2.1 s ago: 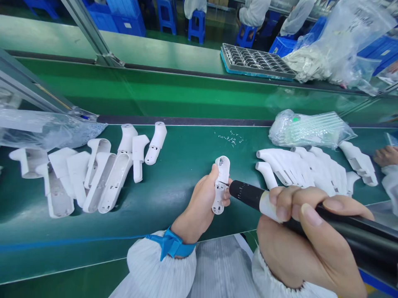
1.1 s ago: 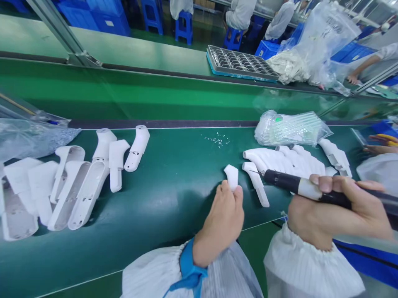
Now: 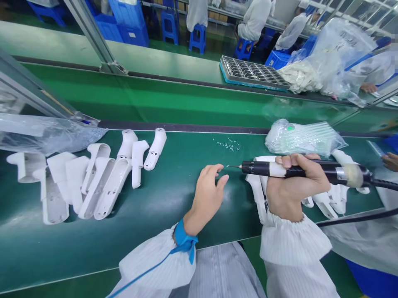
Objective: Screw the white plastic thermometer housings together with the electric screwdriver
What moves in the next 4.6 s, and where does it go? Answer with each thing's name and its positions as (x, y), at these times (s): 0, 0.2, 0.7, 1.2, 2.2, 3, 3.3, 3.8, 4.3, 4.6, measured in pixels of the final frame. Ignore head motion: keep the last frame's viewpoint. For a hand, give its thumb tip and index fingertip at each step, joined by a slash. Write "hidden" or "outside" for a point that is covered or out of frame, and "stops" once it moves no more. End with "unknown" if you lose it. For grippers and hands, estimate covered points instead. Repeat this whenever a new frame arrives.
black electric screwdriver: (302, 171) (298, 175) (315, 202) (317, 207) (315, 209) (318, 215) (314, 217) (305, 223) (300, 225) (296, 227)
white plastic thermometer housing: (155, 149) (155, 149) (155, 149) (155, 149) (155, 149) (164, 140) (199, 173) (215, 197) stops
left hand: (224, 176)/(226, 169) (226, 169)/(229, 171) (206, 173)/(209, 176) (231, 201)/(235, 199) (233, 203)/(224, 207) (170, 140)/(158, 134) (200, 153)/(205, 162) (219, 169)/(227, 181) (220, 169)/(227, 186) (224, 169)/(226, 191)
right hand: (298, 159)/(308, 160) (296, 163)/(305, 166) (306, 189)/(312, 189) (311, 196)/(318, 196) (308, 199)/(315, 198) (333, 210)/(337, 206) unknown

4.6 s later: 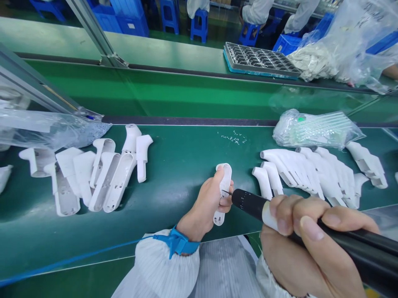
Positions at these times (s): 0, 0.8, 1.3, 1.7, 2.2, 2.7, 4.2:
black electric screwdriver: (312, 225) (294, 173) (319, 185) (300, 193) (287, 194) (299, 197) hidden
white plastic thermometer housing: (222, 194) (195, 170) (196, 166) (196, 166) (196, 166) (196, 166) (205, 162)
left hand: (229, 163)/(232, 185) (202, 172)/(193, 159) (224, 174)/(226, 172) (196, 166)/(202, 162) (205, 186)/(210, 185) (216, 188)/(216, 194) (208, 163)/(208, 166)
right hand: (298, 221)/(335, 228) (281, 158)/(291, 163) (312, 173)/(321, 174) (290, 180)/(296, 180) (280, 181)/(286, 181) (294, 185)/(300, 184) unknown

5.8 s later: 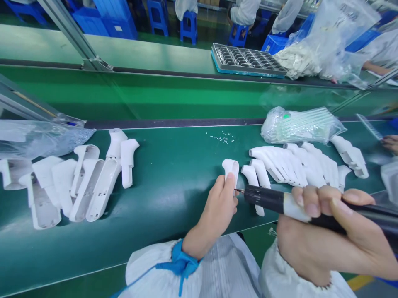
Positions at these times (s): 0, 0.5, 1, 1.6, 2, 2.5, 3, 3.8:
black electric screwdriver: (320, 210) (396, 243) (384, 210) (284, 139) (313, 154) (338, 181) (302, 190) (255, 195)
white plastic thermometer housing: (231, 178) (258, 180) (273, 173) (260, 169) stops
left hand: (230, 172)/(232, 188) (259, 203)/(246, 176) (256, 186)/(254, 172) (204, 175)/(203, 168) (223, 148)/(223, 136) (221, 167)/(222, 154) (215, 183)/(216, 190) (186, 192)/(189, 198)
right hand: (340, 209)/(352, 210) outside (394, 194)/outside (282, 126)/(287, 132) (310, 142)/(320, 145) (336, 168)/(342, 168) (302, 178)/(309, 177) (257, 186)/(267, 180)

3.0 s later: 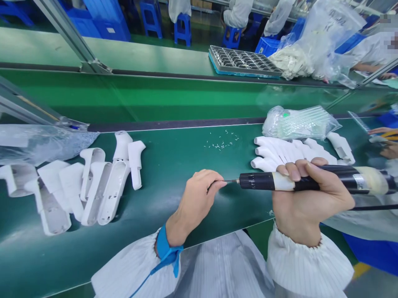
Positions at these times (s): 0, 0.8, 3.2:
black electric screwdriver: (311, 180) (268, 187) (313, 214)
white plastic thermometer housing: (136, 163) (136, 163) (227, 191)
left hand: (224, 180)/(226, 187) (197, 190)/(200, 195) (224, 162)/(236, 181)
right hand: (311, 170)/(316, 169) (270, 179)/(278, 173) (317, 215)/(349, 213)

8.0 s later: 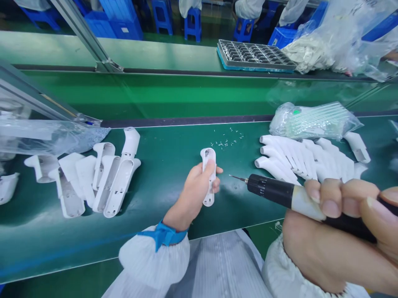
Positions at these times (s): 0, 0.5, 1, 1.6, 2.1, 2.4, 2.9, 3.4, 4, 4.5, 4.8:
black electric screwdriver: (323, 207) (309, 211) (308, 212) (309, 212) (309, 212) (304, 214) (308, 186) (276, 148) (305, 174) (311, 185) (311, 188)
white plastic thermometer housing: (209, 176) (219, 185) (220, 185) (220, 185) (221, 186) (221, 185) (213, 167) (193, 164) (191, 159) stops
left hand: (212, 159)/(217, 169) (217, 158)/(228, 172) (220, 159)/(230, 174) (221, 158)/(230, 174) (222, 159)/(231, 176) (224, 159)/(229, 181) (221, 161)/(221, 176) (196, 171)/(186, 158) (222, 169)/(227, 172) (224, 172)/(220, 179) (222, 177)/(221, 170)
right hand: (374, 221)/outside (308, 204)/(335, 202) (308, 204)/(334, 202) (310, 204)/(336, 201) (306, 203)/(332, 202) (297, 207)/(324, 205) (299, 174)/(312, 174) (268, 135)/(276, 139) (310, 164)/(318, 162) (308, 172)/(319, 170) (310, 177)/(322, 175)

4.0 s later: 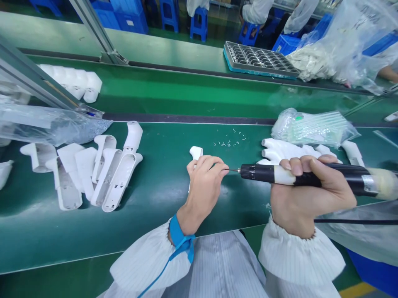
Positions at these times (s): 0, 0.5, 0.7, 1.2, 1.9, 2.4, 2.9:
black electric screwdriver: (311, 177) (317, 187) (316, 190) (315, 202) (313, 207) (313, 206) (343, 223)
white plastic thermometer housing: (195, 157) (195, 157) (195, 157) (205, 167) (220, 182) (221, 182) (232, 182)
left hand: (226, 168)/(231, 171) (228, 171)/(224, 178) (225, 177)/(225, 169) (209, 162)/(209, 166) (222, 158)/(228, 175) (224, 158)/(227, 177) (235, 161)/(231, 181)
right hand: (317, 167)/(324, 166) (314, 174)/(325, 173) (316, 179)/(328, 178) (334, 198)/(355, 193) (307, 196)/(334, 193) (305, 196)/(328, 194) (306, 205)/(334, 208)

